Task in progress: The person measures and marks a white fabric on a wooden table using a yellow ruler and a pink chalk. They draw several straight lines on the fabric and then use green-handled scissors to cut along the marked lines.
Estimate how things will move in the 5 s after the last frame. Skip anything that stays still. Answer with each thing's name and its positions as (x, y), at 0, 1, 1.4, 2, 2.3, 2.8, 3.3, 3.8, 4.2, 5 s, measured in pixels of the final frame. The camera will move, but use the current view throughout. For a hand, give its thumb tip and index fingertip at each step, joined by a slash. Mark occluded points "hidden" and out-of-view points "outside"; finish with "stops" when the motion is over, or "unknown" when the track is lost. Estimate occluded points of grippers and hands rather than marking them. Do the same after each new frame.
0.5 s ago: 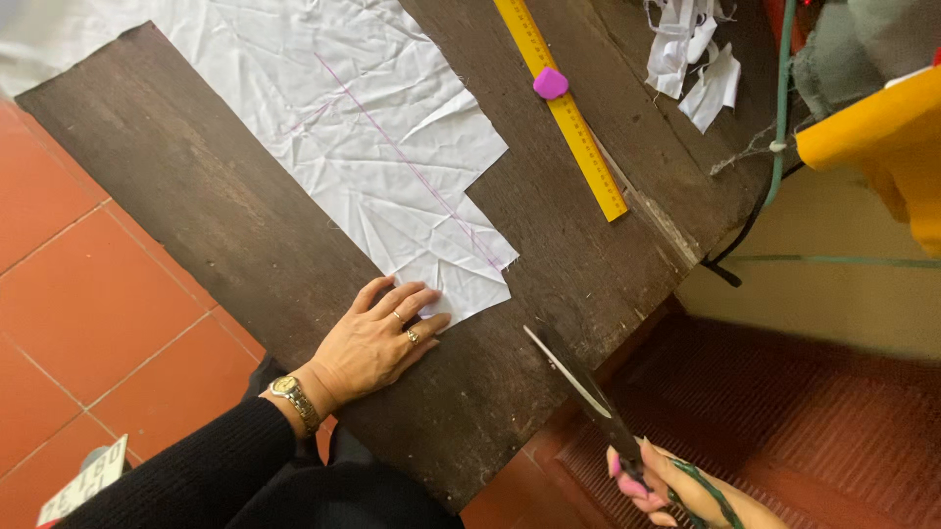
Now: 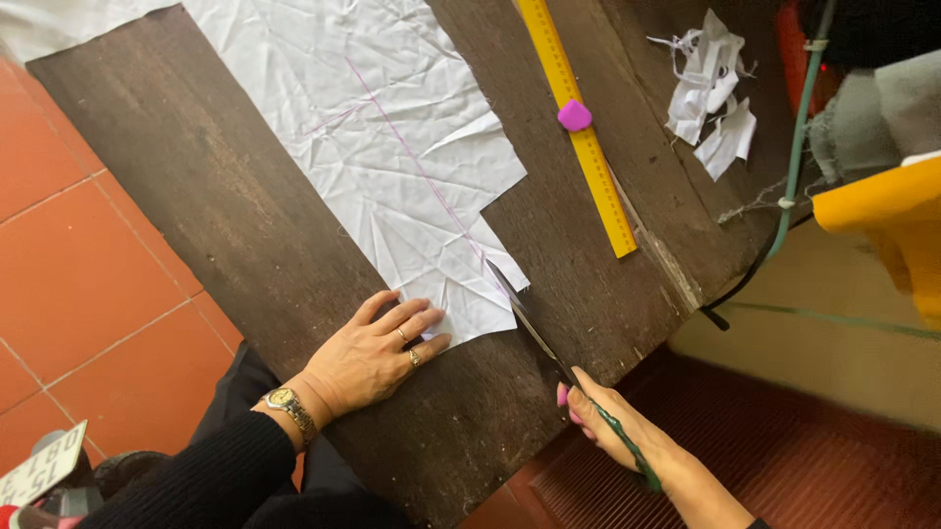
green-handled scissors: (573, 379) (570, 375) (569, 375) (546, 341) (545, 340) (539, 332) (520, 295) (521, 293) (507, 271) (502, 262)
right hand: (567, 390)/(562, 413) (564, 395)/(578, 420) (586, 439)/(569, 377) (542, 353)/(547, 382) (541, 352)/(549, 384) (537, 338)/(543, 374) (508, 309)/(514, 312) (511, 307)/(524, 335) (494, 271)/(510, 310) (492, 258)/(507, 298)

